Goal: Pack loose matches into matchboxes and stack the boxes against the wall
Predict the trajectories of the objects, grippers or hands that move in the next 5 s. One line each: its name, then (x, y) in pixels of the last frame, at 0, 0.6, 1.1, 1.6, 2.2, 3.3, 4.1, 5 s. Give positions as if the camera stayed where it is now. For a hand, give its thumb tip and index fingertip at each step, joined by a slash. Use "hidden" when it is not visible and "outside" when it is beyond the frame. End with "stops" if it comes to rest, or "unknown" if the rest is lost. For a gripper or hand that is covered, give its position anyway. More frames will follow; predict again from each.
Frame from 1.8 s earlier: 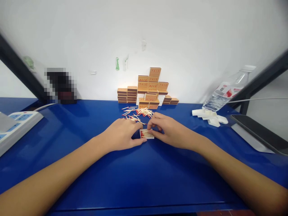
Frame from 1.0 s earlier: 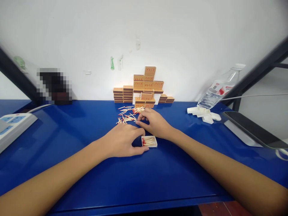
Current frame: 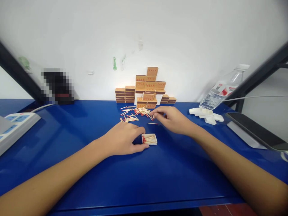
open matchbox tray: (149, 139) (150, 139) (149, 137) (147, 133) (144, 128) (132, 110) (134, 114) (137, 119)
small bunch of matches: hidden hidden hidden hidden hidden (128, 126) (145, 128) (146, 125)
left hand: (147, 145)/(142, 138) (147, 145)/(142, 139) (146, 143)/(141, 137) (145, 139)/(139, 133) (143, 133)/(136, 130) (132, 115)/(125, 112) (134, 118)/(126, 116) (137, 122)/(131, 119)
right hand: (154, 114)/(150, 118) (150, 122)/(151, 124) (151, 119)/(152, 122) (150, 119)/(148, 123) (147, 115)/(147, 117) (146, 122)/(143, 124) (148, 126)/(140, 130) (152, 124)/(154, 127)

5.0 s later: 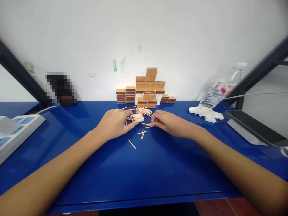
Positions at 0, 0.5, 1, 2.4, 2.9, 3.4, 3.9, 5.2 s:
open matchbox tray: (138, 118) (138, 119) (144, 125) (146, 127) (146, 122) (146, 121) (149, 128) (149, 124)
left hand: (138, 122)/(132, 119) (139, 123)/(131, 121) (144, 130)/(139, 124) (144, 132)/(140, 125) (146, 127)/(141, 120) (146, 126)/(141, 119) (149, 135)/(140, 129) (149, 131)/(143, 121)
right hand: (152, 123)/(154, 126) (153, 119)/(156, 122) (147, 124)/(148, 125) (150, 117)/(149, 117) (148, 114)/(149, 113) (147, 117)/(149, 115) (148, 132)/(148, 133) (150, 114)/(148, 112)

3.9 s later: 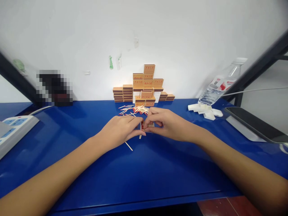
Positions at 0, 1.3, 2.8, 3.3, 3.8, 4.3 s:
open matchbox tray: (147, 127) (147, 123) (139, 113) (142, 117) (137, 112) (139, 115)
red-tipped match: (146, 123) (146, 123) (146, 123) (146, 123) (145, 124) (148, 115)
left hand: (147, 135)/(138, 128) (147, 130)/(141, 120) (137, 118)/(134, 112) (141, 121)/(138, 112) (135, 117)/(132, 111) (137, 119)/(134, 112)
right hand: (146, 131)/(146, 132) (148, 113)/(146, 111) (152, 114)/(146, 113) (144, 114)/(145, 114) (146, 125)/(147, 125) (152, 118)/(147, 117)

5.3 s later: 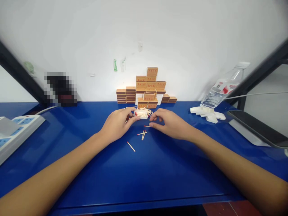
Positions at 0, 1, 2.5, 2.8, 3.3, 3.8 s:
open matchbox tray: (141, 115) (142, 119) (144, 119) (145, 120) (147, 124) (141, 116)
red-tipped match: (142, 133) (142, 133) (145, 118) (146, 119) hidden hidden
left hand: (139, 118)/(138, 112) (141, 123)/(138, 116) (142, 122)/(141, 114) (144, 123)/(142, 116) (147, 127)/(145, 120) (138, 118)/(137, 112)
right hand: (150, 123)/(151, 123) (155, 116)/(157, 119) (149, 122)/(151, 123) (149, 120)/(152, 123) (149, 122)/(151, 123) (147, 137)/(144, 138)

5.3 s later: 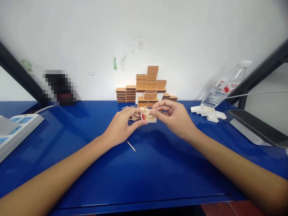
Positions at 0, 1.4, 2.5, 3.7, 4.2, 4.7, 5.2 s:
open matchbox tray: (149, 119) (145, 123) (147, 129) (148, 130) stops
left hand: (147, 122)/(145, 113) (146, 126)/(144, 121) (147, 137)/(144, 129) (148, 138)/(144, 130) stops
right hand: (149, 111)/(153, 109) (149, 121)/(149, 122) (152, 129)/(151, 130) (150, 122)/(152, 124) (150, 115)/(156, 116) (156, 121)/(159, 120) (156, 118)/(158, 120)

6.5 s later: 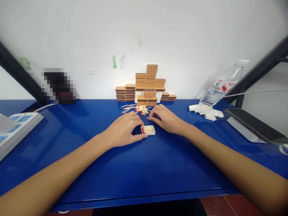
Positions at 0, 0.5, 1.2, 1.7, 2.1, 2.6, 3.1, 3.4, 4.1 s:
open matchbox tray: (148, 130) (146, 127) (147, 127) (145, 121) (144, 119) (148, 129) (147, 129) (145, 123) (131, 107)
red-tipped match: (148, 118) (147, 113) (145, 112) (145, 113) (145, 115) hidden hidden hidden hidden
red-tipped match: (151, 111) (151, 111) (151, 111) (151, 111) (151, 111) (151, 111) (150, 110) (148, 107) (141, 111)
left hand: (147, 136)/(144, 130) (145, 133)/(141, 128) (145, 133)/(143, 128) (146, 126)/(142, 122) (145, 123)/(140, 119) (147, 135)/(145, 129) (146, 134)/(143, 129) (144, 128)/(140, 124) (131, 112)/(127, 110)
right hand: (148, 118)/(150, 120) (145, 115)/(146, 119) (147, 113)/(143, 115) (146, 111)/(149, 113) (145, 113)/(147, 115) (156, 108)/(156, 110) (151, 110)/(152, 112) (150, 106)/(147, 110) (144, 113)/(144, 116)

